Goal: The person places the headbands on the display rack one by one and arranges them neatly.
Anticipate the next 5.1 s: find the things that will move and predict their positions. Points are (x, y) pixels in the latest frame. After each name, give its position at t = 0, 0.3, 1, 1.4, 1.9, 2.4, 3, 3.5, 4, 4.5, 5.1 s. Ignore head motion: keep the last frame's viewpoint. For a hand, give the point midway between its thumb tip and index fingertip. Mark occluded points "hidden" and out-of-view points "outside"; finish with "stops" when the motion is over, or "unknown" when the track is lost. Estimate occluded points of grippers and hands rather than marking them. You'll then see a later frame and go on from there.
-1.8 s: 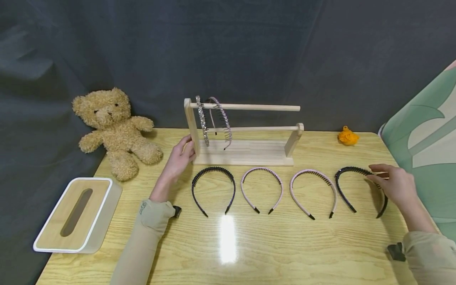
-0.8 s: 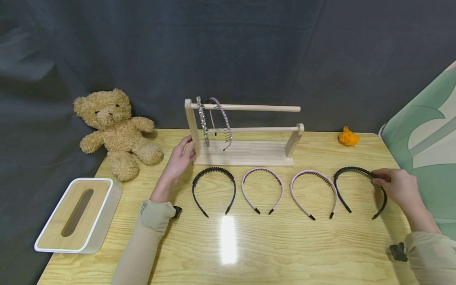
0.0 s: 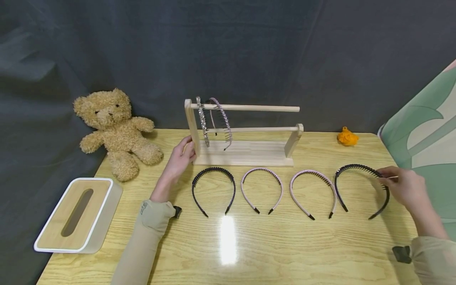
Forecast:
navy blue toothed headband: (357, 166) (358, 162) (357, 151) (354, 144) (351, 141) (345, 134) (340, 121) (340, 112) (338, 103) (330, 95) (316, 92)
right hand: (385, 176) (386, 173) (390, 166) (388, 161) (382, 157) (377, 152) (366, 145) (361, 141) (357, 137) (349, 129) (333, 124)

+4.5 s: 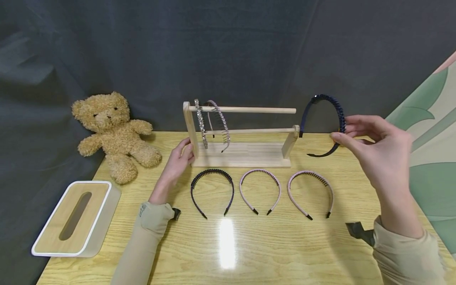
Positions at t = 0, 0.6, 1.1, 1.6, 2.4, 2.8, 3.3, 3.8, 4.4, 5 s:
navy blue toothed headband: (325, 97) (311, 93) (299, 91) (284, 87) (258, 89) (246, 92) (236, 96) (236, 97) (239, 100) (239, 104)
right hand: (344, 129) (329, 125) (316, 122) (300, 117) (271, 116) (257, 118) (247, 120) (244, 121) (246, 121) (256, 126)

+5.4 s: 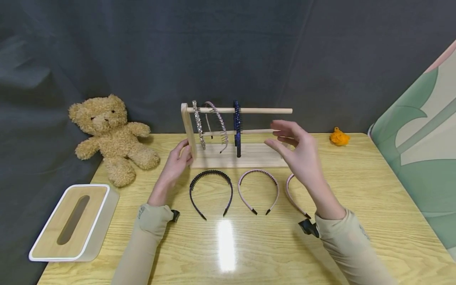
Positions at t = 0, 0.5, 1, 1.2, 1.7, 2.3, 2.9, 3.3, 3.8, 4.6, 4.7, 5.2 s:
pink toothed headband: (293, 176) (293, 176) (293, 176) (293, 176) (293, 176) (293, 176) (308, 169) (308, 169) (307, 167) (309, 161) (309, 160) (312, 155)
right hand: (275, 133) (289, 145) (306, 156) (311, 160) (317, 168) (321, 173) (323, 176) (323, 177) (323, 177) (326, 171) (326, 170) (330, 167)

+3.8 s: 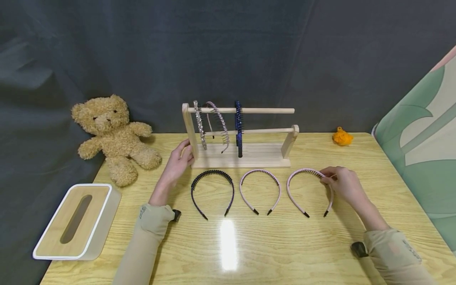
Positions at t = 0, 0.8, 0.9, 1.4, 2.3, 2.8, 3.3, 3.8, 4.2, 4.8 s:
pink toothed headband: (308, 169) (310, 164) (310, 163) (312, 158) (320, 144) (323, 138) (323, 134) (324, 128) (325, 122) (327, 114)
right hand: (325, 177) (328, 171) (329, 170) (333, 167) (344, 158) (348, 156) (348, 154) (345, 154) (343, 152) (344, 147)

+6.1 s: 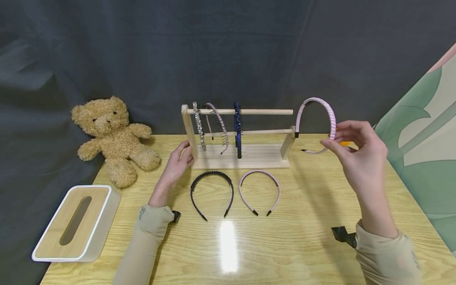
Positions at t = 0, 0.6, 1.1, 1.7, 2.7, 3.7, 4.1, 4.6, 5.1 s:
pink toothed headband: (318, 100) (308, 93) (295, 91) (278, 88) (254, 96) (254, 103) stops
right hand: (336, 135) (324, 129) (311, 126) (293, 122) (263, 125) (263, 127) (270, 128) (280, 145) (281, 169)

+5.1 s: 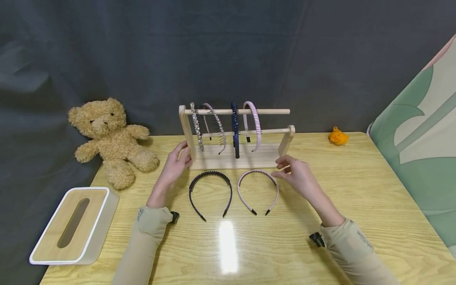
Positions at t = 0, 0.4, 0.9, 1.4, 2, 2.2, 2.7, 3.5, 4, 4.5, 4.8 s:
pink toothed headband: (257, 171) (257, 171) (257, 172) (257, 171) (257, 170) (257, 171) (258, 169) (263, 166) (271, 163) (277, 162) (280, 159)
right hand: (279, 168) (276, 174) (275, 179) (275, 181) (276, 182) (277, 181) (278, 180) (284, 176) (293, 175) (299, 174) (303, 173)

